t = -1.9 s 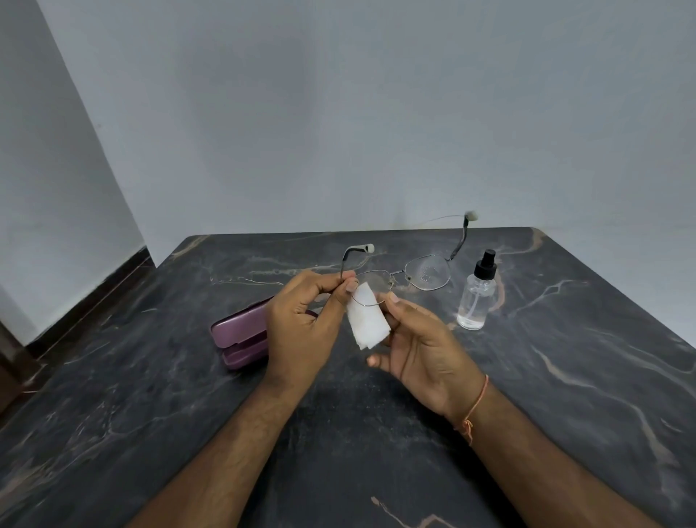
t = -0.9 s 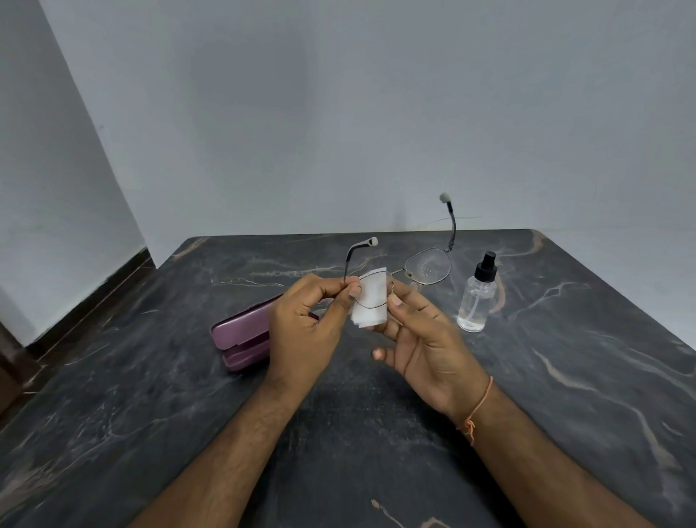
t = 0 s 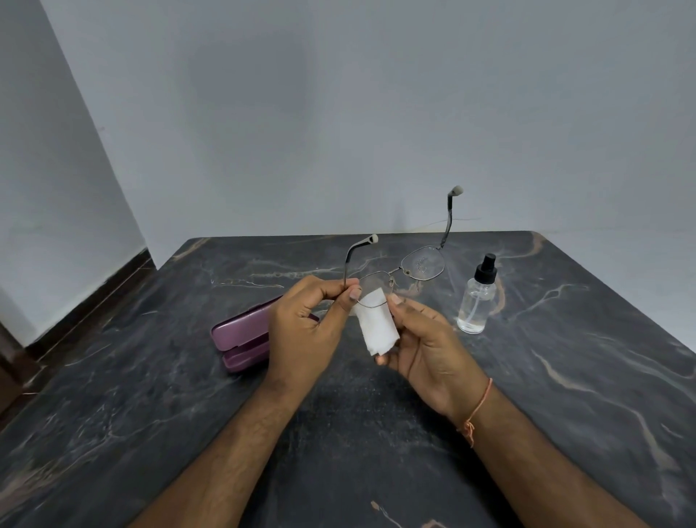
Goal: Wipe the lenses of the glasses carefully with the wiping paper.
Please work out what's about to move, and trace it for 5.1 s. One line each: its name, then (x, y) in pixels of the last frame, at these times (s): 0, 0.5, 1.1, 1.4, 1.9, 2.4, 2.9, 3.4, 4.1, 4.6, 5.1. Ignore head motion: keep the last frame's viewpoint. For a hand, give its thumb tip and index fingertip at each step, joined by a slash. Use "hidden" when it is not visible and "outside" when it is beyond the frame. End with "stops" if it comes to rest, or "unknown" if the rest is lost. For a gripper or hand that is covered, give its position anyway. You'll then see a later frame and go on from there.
wire-rimmed glasses: (395, 271) (398, 270) (396, 270) (397, 271) (396, 273) (395, 274) (394, 274) (395, 273) (371, 284) (372, 280) (369, 279)
folded white wiping paper: (376, 322) (383, 304) (384, 316) (368, 314) (372, 320) (367, 326) (372, 326) (378, 319) (386, 319) (400, 299) (401, 300)
left hand: (349, 290)/(348, 285) (352, 292)/(351, 286) (351, 291)/(351, 285) (352, 293)/(350, 284) (349, 291)/(347, 285) (347, 291)/(347, 287) (347, 290)/(346, 286) (348, 291)/(347, 285) (325, 280)/(326, 278) (323, 279)/(325, 278) (318, 277)/(320, 277)
right hand: (386, 300)/(365, 303) (393, 301)/(385, 283) (388, 300)/(377, 295) (386, 300)/(364, 293) (385, 303)/(365, 300) (380, 304)/(360, 305) (379, 304)/(363, 304) (382, 305)/(368, 298) (385, 320)/(380, 304) (415, 288)/(399, 277) (413, 292)/(399, 277)

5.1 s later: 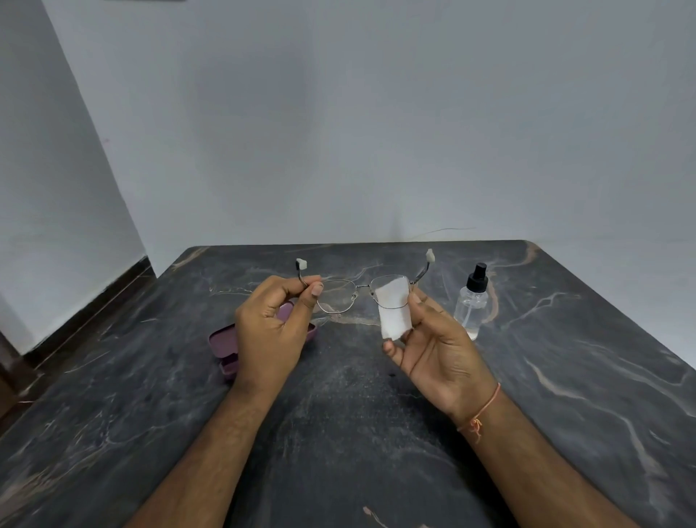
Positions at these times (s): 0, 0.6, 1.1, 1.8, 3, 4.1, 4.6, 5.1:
wire-rimmed glasses: (362, 287) (365, 284) (366, 291) (365, 288) (371, 285) (361, 286) (347, 289) (359, 317)
folded white wiping paper: (394, 308) (385, 319) (390, 317) (395, 306) (398, 297) (393, 324) (385, 331) (394, 338)
left hand: (313, 286)/(315, 285) (315, 288)/(317, 287) (317, 290)/(318, 288) (317, 290)/(318, 284) (324, 293)/(324, 291) (318, 287)/(321, 282) (306, 285)/(308, 276) (334, 305)/(333, 298)
right hand: (405, 300)/(392, 286) (401, 296)/(386, 297) (399, 302)/(390, 298) (405, 298)/(398, 288) (410, 296)/(404, 279) (395, 306)/(385, 303) (385, 323)/(382, 317) (380, 327)/(374, 320)

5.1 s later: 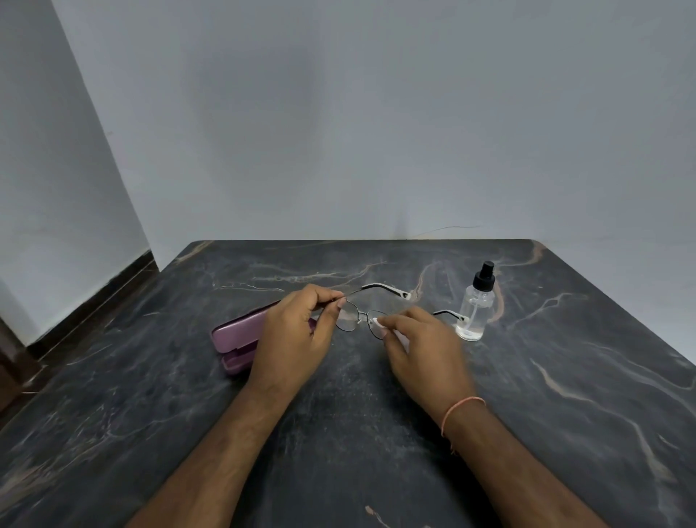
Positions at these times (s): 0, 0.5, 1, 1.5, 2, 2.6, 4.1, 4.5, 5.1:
wire-rimmed glasses: (363, 315) (365, 326) (365, 326) (363, 326) (364, 326) (362, 326) (366, 325) (370, 327) (367, 319)
folded white wiping paper: (398, 336) (397, 342) (396, 339) (396, 351) (400, 347) (396, 346) (399, 342) (401, 337) (385, 313)
left hand: (337, 302)/(337, 294) (340, 308)/(341, 302) (343, 309)/(344, 303) (338, 307)/(339, 299) (340, 307)/(341, 299) (339, 308)/(340, 299) (345, 311)/(346, 300) (346, 311)/(348, 304) (339, 302)/(339, 293)
right hand: (384, 324)/(378, 317) (388, 329)/(383, 328) (386, 328)/(378, 324) (383, 343)/(378, 344) (388, 339)/(385, 344) (378, 338)/(377, 340) (379, 334)/(381, 341) (384, 327)/(381, 321) (390, 308)/(388, 307)

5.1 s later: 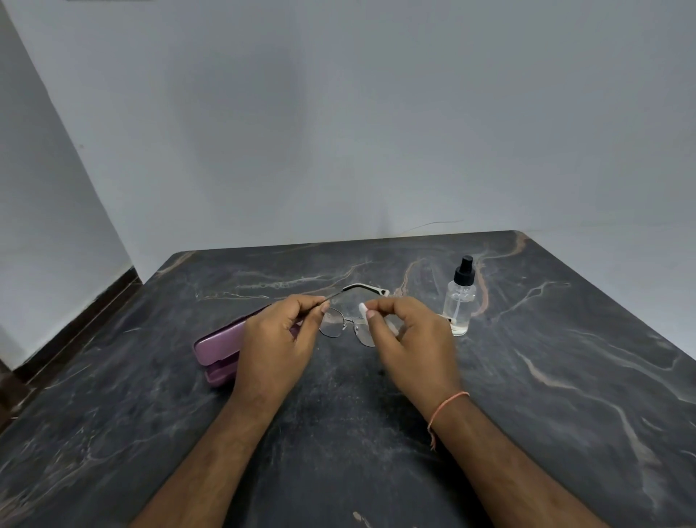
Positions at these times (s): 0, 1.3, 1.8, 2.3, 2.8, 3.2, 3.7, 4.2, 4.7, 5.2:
wire-rimmed glasses: (349, 321) (357, 327) (356, 328) (341, 309) (349, 290) (366, 298) (361, 297) (358, 296) (368, 303) (365, 306)
folded white wiping paper: (367, 315) (367, 329) (372, 326) (336, 345) (340, 325) (344, 319) (341, 326) (338, 329) (334, 330) (341, 324)
left hand: (320, 307)/(319, 297) (335, 317)/(336, 303) (339, 318)/(341, 305) (308, 296)/(311, 286) (298, 283)/(304, 281) (314, 289)/(319, 281) (310, 285)/(315, 272) (310, 288)/(316, 276) (320, 293)/(326, 284) (321, 295)/(328, 285)
right hand: (372, 309)/(370, 308) (354, 330)/(362, 324) (360, 320)/(363, 318) (347, 332)/(353, 326) (352, 332)/(350, 315) (361, 316)/(360, 292) (354, 324)/(351, 291) (348, 332)/(347, 292) (345, 331)/(343, 294) (353, 321)/(353, 289)

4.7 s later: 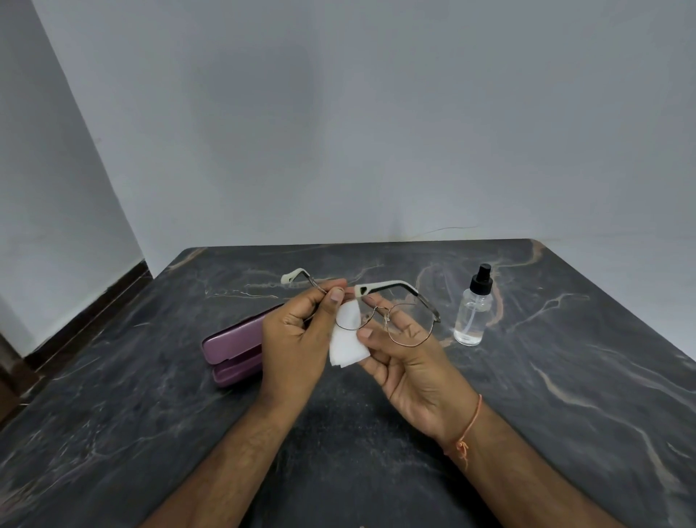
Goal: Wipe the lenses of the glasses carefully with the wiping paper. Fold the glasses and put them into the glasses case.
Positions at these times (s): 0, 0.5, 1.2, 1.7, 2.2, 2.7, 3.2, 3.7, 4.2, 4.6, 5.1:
wire-rimmed glasses: (382, 308) (378, 311) (376, 311) (367, 298) (377, 309) (333, 289) (330, 294) (342, 307) (345, 309) (352, 317) (353, 310)
folded white wiping paper: (347, 335) (354, 329) (357, 323) (357, 328) (345, 339) (367, 334) (381, 353) (394, 362) stops
left hand: (332, 296)/(339, 287) (334, 299)/(341, 288) (332, 298)/(340, 287) (322, 294)/(331, 286) (330, 299)/(338, 290) (285, 281)/(294, 277) (282, 285)/(285, 275) (295, 292)/(299, 282) (301, 293)/(298, 278) (315, 300)/(310, 277) (308, 316)/(325, 277)
right hand: (358, 336)/(356, 298) (366, 327)/(366, 294) (369, 326)/(371, 290) (367, 330)/(371, 293) (357, 341)/(356, 303) (380, 334)/(386, 304) (395, 346)/(401, 312) (403, 335)/(399, 306) (396, 313)/(387, 301) (382, 326)/(382, 315) (391, 323)/(393, 310)

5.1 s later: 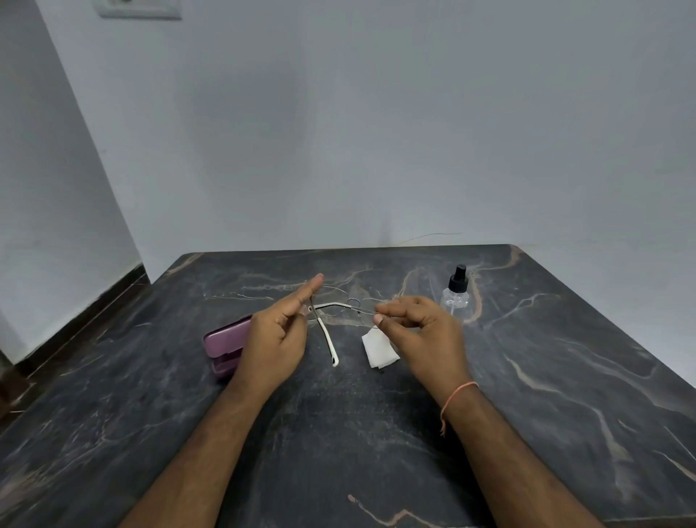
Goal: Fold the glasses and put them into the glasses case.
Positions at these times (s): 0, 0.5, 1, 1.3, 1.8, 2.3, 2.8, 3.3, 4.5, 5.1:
wire-rimmed glasses: (343, 307) (348, 310) (350, 311) (352, 312) (348, 312) (351, 318) (342, 309) (326, 307) (262, 319) (337, 390)
left hand: (301, 313)/(317, 277) (316, 309)/(318, 281) (323, 314)/(328, 288) (321, 314)/(331, 289) (313, 312)/(327, 285) (321, 320)/(335, 300) (326, 310)/(330, 294) (325, 306)/(338, 304) (235, 365)/(198, 316) (243, 370)/(203, 317)
right hand: (377, 318)/(379, 306) (379, 316)/(381, 308) (379, 317)/(377, 307) (382, 317)/(376, 306) (366, 332)/(370, 309) (372, 320)/(372, 313) (355, 329)/(371, 282) (341, 317)/(343, 292) (277, 316)/(275, 315) (342, 380)/(335, 377)

